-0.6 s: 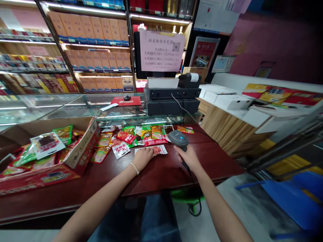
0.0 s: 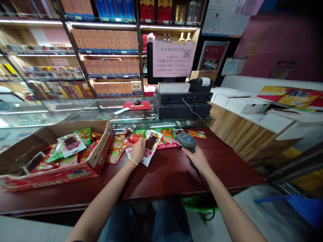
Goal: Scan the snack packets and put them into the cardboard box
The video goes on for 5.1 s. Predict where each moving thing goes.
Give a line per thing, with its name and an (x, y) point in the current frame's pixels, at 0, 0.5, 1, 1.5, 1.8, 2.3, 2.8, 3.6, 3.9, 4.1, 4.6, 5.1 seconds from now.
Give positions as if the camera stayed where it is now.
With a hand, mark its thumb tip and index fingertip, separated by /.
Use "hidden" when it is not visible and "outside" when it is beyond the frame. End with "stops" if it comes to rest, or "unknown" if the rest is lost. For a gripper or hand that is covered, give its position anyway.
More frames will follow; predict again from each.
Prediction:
black handheld barcode scanner: (186, 142) (168, 131) (155, 137) (159, 135) (155, 133) (141, 135) (154, 133) (162, 133) (159, 135) (157, 137) (152, 143) (155, 139)
white and red snack packet: (149, 147) (136, 141) (136, 139) (137, 139) (113, 127) (68, 145) (69, 148) stops
long red snack packet: (134, 138) (134, 138) (134, 138) (134, 138) (134, 138) (134, 138) (134, 138) (132, 136) (134, 137) (134, 135) (129, 135) (137, 128)
left hand: (146, 139)/(146, 144) (136, 141)/(136, 136) (134, 141)/(134, 141) (134, 139)/(134, 134) (107, 129)/(105, 122) (65, 139)/(67, 135) (129, 140)/(132, 135) (137, 138)/(133, 136) (135, 138)/(135, 137) (137, 139)/(134, 137) (131, 137)/(130, 135) (133, 133)/(132, 128)
right hand: (182, 147)/(186, 150) (162, 136)/(166, 141) (152, 144)/(156, 143) (154, 140)/(158, 144) (149, 140)/(153, 144) (136, 142)/(142, 146) (149, 138)/(153, 142) (157, 137)/(159, 140) (154, 139)/(159, 142) (152, 142)/(157, 142) (150, 150)/(152, 147) (152, 144)/(156, 143)

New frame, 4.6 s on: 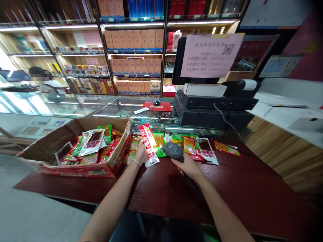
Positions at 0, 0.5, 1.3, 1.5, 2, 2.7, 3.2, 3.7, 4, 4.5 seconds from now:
black handheld barcode scanner: (174, 152) (178, 148) (171, 147) (176, 145) (189, 142) (188, 144) (180, 148) (182, 146) (183, 143) (156, 140)
long red snack packet: (148, 137) (157, 131) (89, 137) (89, 137) (89, 137) (89, 137) (89, 137) (89, 137) (89, 137) hidden
white and red snack packet: (151, 158) (151, 158) (151, 158) (150, 152) (157, 147) (153, 139) (156, 145) (156, 145) (149, 129) (87, 137)
left hand: (151, 141)/(149, 138) (154, 138)/(153, 132) (133, 150)/(138, 143) (157, 162)/(155, 150) (165, 160)/(164, 146) (153, 143)/(154, 138) (157, 144)/(157, 144) (156, 145)/(157, 142) (146, 135)/(147, 126) (90, 138)/(93, 131)
right hand: (171, 160)/(173, 157) (174, 154)/(178, 153) (166, 153)/(171, 156) (171, 151)/(176, 155) (183, 147)/(183, 149) (181, 148)/(183, 152) (176, 154)/(178, 151) (176, 153)/(179, 155) (176, 150)/(179, 156) (149, 149)/(154, 153)

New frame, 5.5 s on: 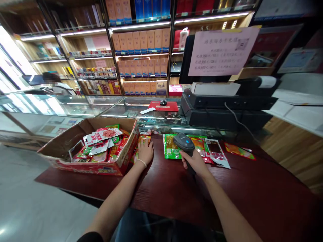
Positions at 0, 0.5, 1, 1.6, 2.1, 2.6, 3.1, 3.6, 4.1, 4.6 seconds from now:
black handheld barcode scanner: (185, 145) (185, 146) (184, 145) (179, 147) (178, 148) (184, 146) (174, 151) (175, 151) (179, 149) (182, 148)
orange snack packet: (144, 141) (155, 144) (156, 146) (155, 141) (157, 142) (151, 133) (111, 145) stops
red-edged orange snack packet: (136, 157) (136, 157) (136, 157) (136, 157) (136, 157) (136, 157) (136, 157) (136, 157) (152, 160) (157, 148)
left hand: (152, 148)/(152, 142) (155, 149)/(155, 146) (159, 154)/(151, 140) (156, 145)/(154, 142) (156, 145)/(155, 143) (142, 136)/(143, 132) (104, 143)/(106, 138) (148, 160)/(151, 155) (155, 164)/(157, 155) (155, 143)/(150, 133)
right hand: (180, 151)/(184, 159) (179, 151)/(182, 157) (179, 151)/(182, 159) (176, 154)/(179, 149) (175, 156)/(179, 157) (178, 152)/(182, 160) (168, 158)/(171, 161) (170, 159)/(173, 162) (174, 157)/(175, 157) (176, 153)/(179, 159)

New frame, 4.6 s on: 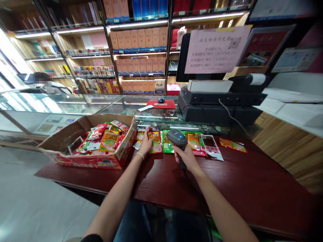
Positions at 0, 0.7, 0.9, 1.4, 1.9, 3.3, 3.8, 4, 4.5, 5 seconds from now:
red-edged orange snack packet: (154, 143) (154, 138) (154, 137) (157, 141) (127, 120) (110, 140) stops
small yellow and white snack packet: (138, 145) (138, 145) (138, 145) (138, 145) (138, 145) (152, 146) (156, 145) (153, 139) stops
left hand: (152, 138)/(148, 129) (153, 139)/(152, 137) (153, 140)/(153, 138) (155, 139)/(154, 138) (124, 117)/(123, 112) (151, 148)/(155, 145) (158, 149)/(155, 145) (155, 138)/(154, 138) stops
right hand: (172, 146)/(175, 151) (169, 148)/(173, 147) (169, 149)/(173, 152) (170, 147)/(174, 151) (171, 146)/(174, 151) (175, 143)/(176, 147) (175, 144)/(175, 146) (175, 144)/(176, 148) (172, 148)/(176, 144) (173, 150)/(177, 151)

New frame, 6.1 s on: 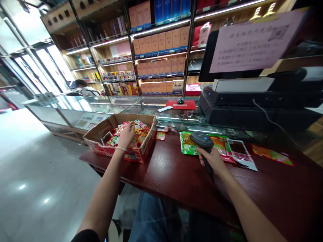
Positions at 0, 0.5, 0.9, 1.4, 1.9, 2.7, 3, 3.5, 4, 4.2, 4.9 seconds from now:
black handheld barcode scanner: (202, 143) (209, 139) (223, 136) (220, 137) (219, 138) (219, 138) (219, 138) (220, 138) (211, 139) (208, 140) (213, 139)
green snack packet: (188, 143) (188, 143) (188, 143) (190, 142) (184, 140) (174, 135) (180, 135) (182, 134) (185, 134) (184, 134) (186, 124)
left hand: (134, 125)/(134, 121) (157, 125)/(159, 121) (191, 138)/(189, 135) (190, 144)/(182, 140) (180, 141)/(178, 137) (170, 128)/(182, 134) (182, 134)/(183, 134) (179, 132)/(187, 135) (187, 138)/(184, 136) (184, 136)/(182, 135) (181, 127)/(182, 125)
right hand: (196, 147)/(198, 151) (202, 144)/(205, 149) (215, 140)/(216, 144) (213, 141)/(213, 145) (211, 141)/(211, 146) (211, 141)/(214, 148) (211, 140)/(213, 148) (212, 141)/(212, 145) (206, 143)/(209, 144) (203, 145)/(206, 145) (205, 143)/(207, 150)

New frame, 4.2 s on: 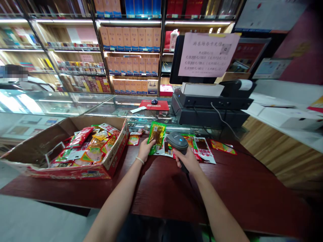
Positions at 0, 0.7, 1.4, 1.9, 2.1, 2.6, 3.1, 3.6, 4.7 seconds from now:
black handheld barcode scanner: (178, 143) (182, 142) (176, 146) (193, 138) (200, 137) (199, 137) (175, 144) (167, 150) (170, 146)
green snack packet: (156, 138) (157, 128) (89, 134) (91, 139) stops
small yellow snack packet: (173, 142) (173, 142) (173, 142) (173, 142) (173, 142) (170, 140) (150, 136) (153, 138) (97, 140)
left hand: (156, 140)/(155, 139) (153, 132)/(153, 129) (97, 137)/(101, 131) (158, 138)/(161, 132) (171, 142)/(172, 136) (172, 142)/(171, 140) (152, 140)/(149, 138) (153, 142)/(151, 139) (89, 133)/(90, 131)
right hand: (173, 150)/(176, 148) (175, 147)/(177, 154) (168, 152)/(171, 155) (186, 143)/(187, 146) (193, 140)/(193, 144) (192, 141)/(191, 145) (171, 151)/(173, 151) (163, 158)/(166, 157) (164, 154)/(168, 160)

